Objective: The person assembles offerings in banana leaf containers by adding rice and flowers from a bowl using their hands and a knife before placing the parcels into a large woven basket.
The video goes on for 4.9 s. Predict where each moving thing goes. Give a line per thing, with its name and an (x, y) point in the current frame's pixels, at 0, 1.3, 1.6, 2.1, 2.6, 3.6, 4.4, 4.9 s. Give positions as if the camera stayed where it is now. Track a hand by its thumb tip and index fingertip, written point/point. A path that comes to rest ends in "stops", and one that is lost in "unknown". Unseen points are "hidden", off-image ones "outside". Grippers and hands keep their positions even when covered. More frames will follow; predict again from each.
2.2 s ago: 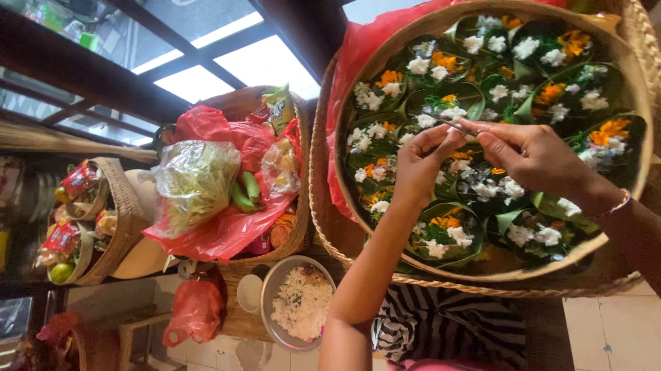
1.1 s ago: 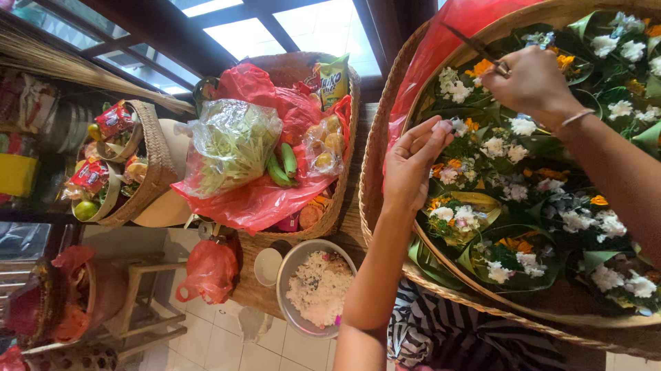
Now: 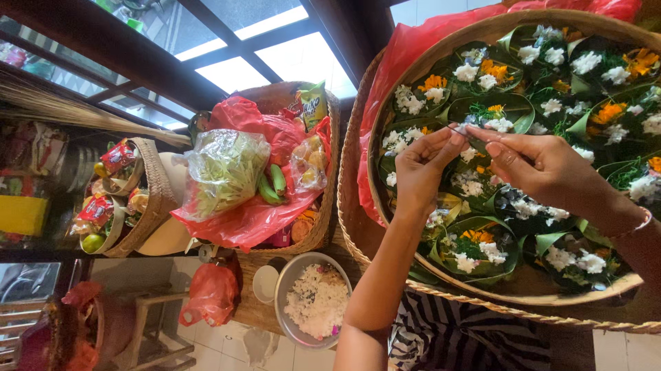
small dark-bladed knife: (475, 137) (495, 50) (486, 131) (531, 156) (583, 101) (555, 125) (556, 93) (557, 71)
small pale pink shallot piece: (460, 131) (449, 128) (472, 131) (525, 162) (528, 138) (536, 126) (513, 96) (535, 79)
left hand: (455, 141)/(454, 128) (447, 137)/(445, 119) (471, 144)/(468, 130) (525, 170)/(521, 157) (521, 143)/(523, 130) (536, 133)/(532, 120) (511, 102)/(508, 91) (536, 82)/(531, 76)
right hand: (489, 153)/(469, 131) (484, 72)/(508, 58) (502, 139)/(488, 127) (552, 178)/(538, 154) (597, 105)/(576, 102) (567, 142)/(550, 120) (564, 48)/(554, 48) (574, 78)/(550, 66)

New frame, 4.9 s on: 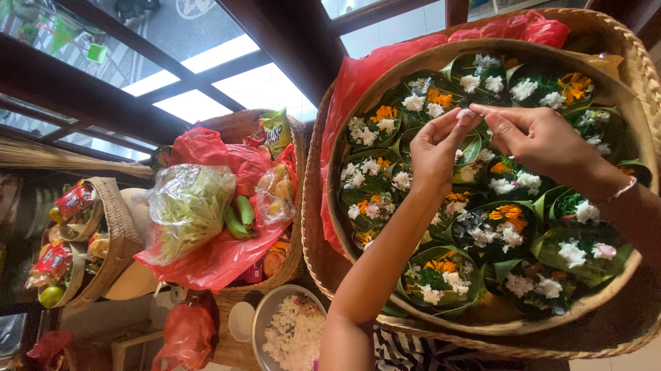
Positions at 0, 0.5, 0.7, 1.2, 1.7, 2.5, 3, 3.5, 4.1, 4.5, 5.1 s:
small dark-bladed knife: (477, 113) (482, 101) (466, 91) (498, 80) (490, 89) hidden hidden (291, 330) (300, 337) (290, 350) outside
small pale pink shallot piece: (465, 114) (474, 103) (467, 100) (465, 99) (486, 95) (474, 134) (317, 261) hidden hidden hidden hidden
knobby tan ginger root: hidden hidden hidden hidden hidden hidden hidden (314, 295) (312, 311) (302, 311) (306, 340)
left hand: (464, 119)/(462, 110) (471, 108)/(469, 100) (461, 105)/(464, 97) (463, 103)/(461, 92) (485, 96)/(484, 89) (472, 141)/(471, 124) (317, 268)/(312, 253) (327, 312)/(324, 303) (315, 315)/(307, 304) (289, 322)/(299, 310) (308, 350)/(315, 330)
right hand: (490, 122)/(473, 107) (494, 110)/(479, 99) (492, 102)/(481, 91) (501, 81)/(502, 100) (508, 102)/(496, 84) (538, 95)/(561, 86) (402, 292)/(413, 257) (295, 350)/(299, 318) (297, 363)/(312, 339) (287, 367)/(299, 340) outside/(331, 359)

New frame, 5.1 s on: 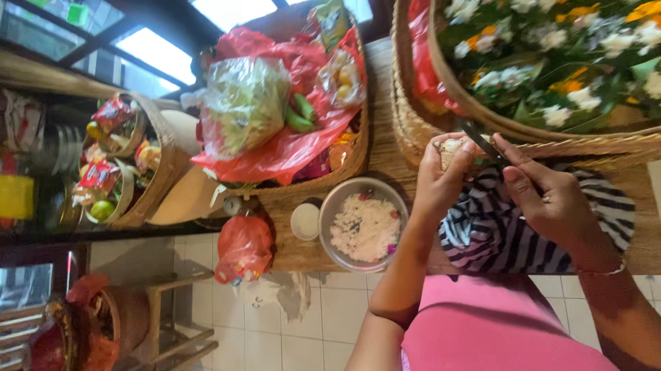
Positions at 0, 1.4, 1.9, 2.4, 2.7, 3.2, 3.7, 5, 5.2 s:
small dark-bladed knife: (492, 150) (516, 57) (559, 53) (599, 56) (610, 72) (589, 53) (603, 39) (530, 27) (527, 27)
knobby tan ginger root: (452, 150) (482, 79) (520, 69) (511, 71) (520, 78) (544, 75) (565, 54) (499, 51) (490, 50)
left hand: (467, 146)/(464, 137) (490, 70)/(486, 71) (530, 59)/(515, 59) (523, 61)/(515, 64) (553, 77)/(528, 66) (576, 70)/(545, 59) (588, 54)/(559, 45) (499, 40)/(506, 43) (491, 42)/(491, 44)
right hand: (506, 173)/(501, 138) (537, 73)/(521, 61) (569, 63)/(554, 49) (621, 65)/(606, 56) (599, 76)/(611, 68) (615, 66)/(596, 46) (620, 47)/(602, 34) (552, 38)/(532, 25) (542, 35)/(521, 26)

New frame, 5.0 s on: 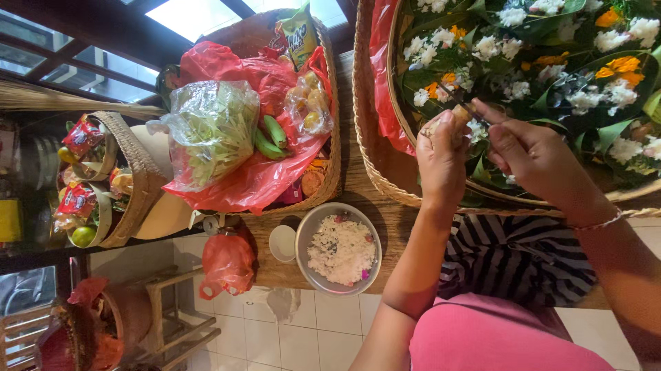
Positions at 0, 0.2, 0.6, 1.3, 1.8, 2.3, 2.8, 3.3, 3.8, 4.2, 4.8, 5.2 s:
small dark-bladed knife: (472, 111) (467, 115) (442, 93) (437, 124) (570, 122) (652, 89) (613, 109) (630, 115) (652, 126) (656, 115) (636, 132) (637, 137)
knobby tan ginger root: (446, 122) (436, 121) (397, 129) (412, 136) (537, 142) (542, 126) (577, 120) (614, 134) (587, 139) (585, 147) (606, 142) (602, 153)
left hand: (444, 115)/(454, 114) (434, 118)/(438, 113) (397, 129)/(393, 122) (415, 130)/(416, 123) (545, 139)/(528, 125) (542, 128)/(527, 119) (588, 123)/(573, 109) (627, 138)/(606, 120) (599, 141)/(578, 127) (607, 150)/(577, 137) (616, 140)/(602, 135) (621, 141)/(607, 139)
right hand: (492, 133)/(477, 104) (479, 131)/(464, 107) (463, 108)/(447, 94) (460, 141)/(448, 110) (591, 152)/(580, 118) (634, 90)/(633, 97) (644, 131)/(619, 97) (654, 146)/(645, 113) outside (649, 150)/outside outside/(642, 126) outside/(658, 128)

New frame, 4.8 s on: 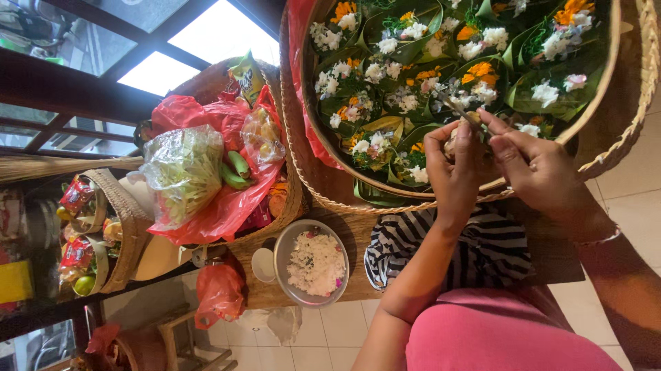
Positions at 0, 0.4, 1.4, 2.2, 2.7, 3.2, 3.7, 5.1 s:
small dark-bladed knife: (475, 123) (479, 126) (501, 112) (562, 39) (540, 26) (516, 12) hidden (468, 29)
knobby tan ginger root: (461, 134) (462, 143) (474, 123) (466, 81) (477, 46) (481, 34) (461, 27) (445, 43)
left hand: (462, 131)/(460, 128) (467, 131)/(467, 130) (488, 123)/(473, 110) (481, 86)/(457, 70) (486, 39)/(474, 37) (493, 30)/(468, 29) (461, 21)/(454, 25) (443, 41)/(437, 44)
right hand: (494, 144)/(483, 117) (504, 146)/(493, 116) (527, 131)/(515, 100) (580, 44)/(563, 39) (554, 26)/(531, 20) (531, 27)/(516, 8) outside (476, 48)/(468, 19)

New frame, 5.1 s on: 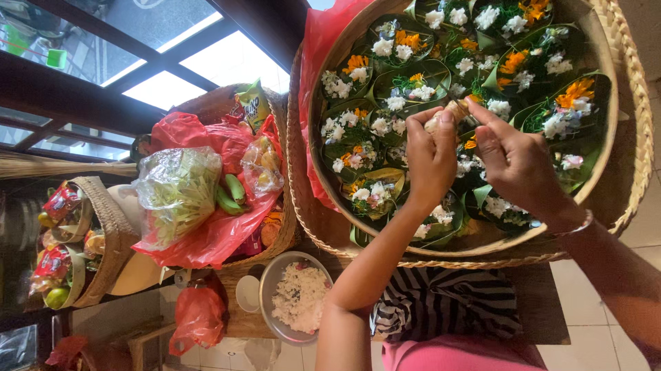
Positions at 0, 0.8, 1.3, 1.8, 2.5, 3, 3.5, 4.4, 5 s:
small dark-bladed knife: (470, 111) (494, 90) (492, 94) (412, 116) (446, 89) (420, 106) (391, 124) (424, 75) (339, 138)
knobby tan ginger root: (447, 116) (424, 124) (426, 126) (416, 122) (388, 121) (399, 123) (390, 134) (347, 134) (334, 148)
left hand: (446, 116)/(440, 114) (420, 120)/(421, 122) (419, 122)/(423, 124) (407, 119)/(410, 121) (383, 119)/(384, 120) (400, 126)/(397, 119) (401, 134)/(381, 124) (360, 138)/(339, 121) (337, 149)/(326, 138)
right hand: (477, 131)/(471, 102) (499, 104)/(495, 88) (479, 99)/(487, 86) (441, 142)/(432, 114) (459, 96)/(450, 86) (447, 90)/(448, 91) (410, 139)/(395, 112) (410, 85)/(424, 71) (360, 155)/(351, 126)

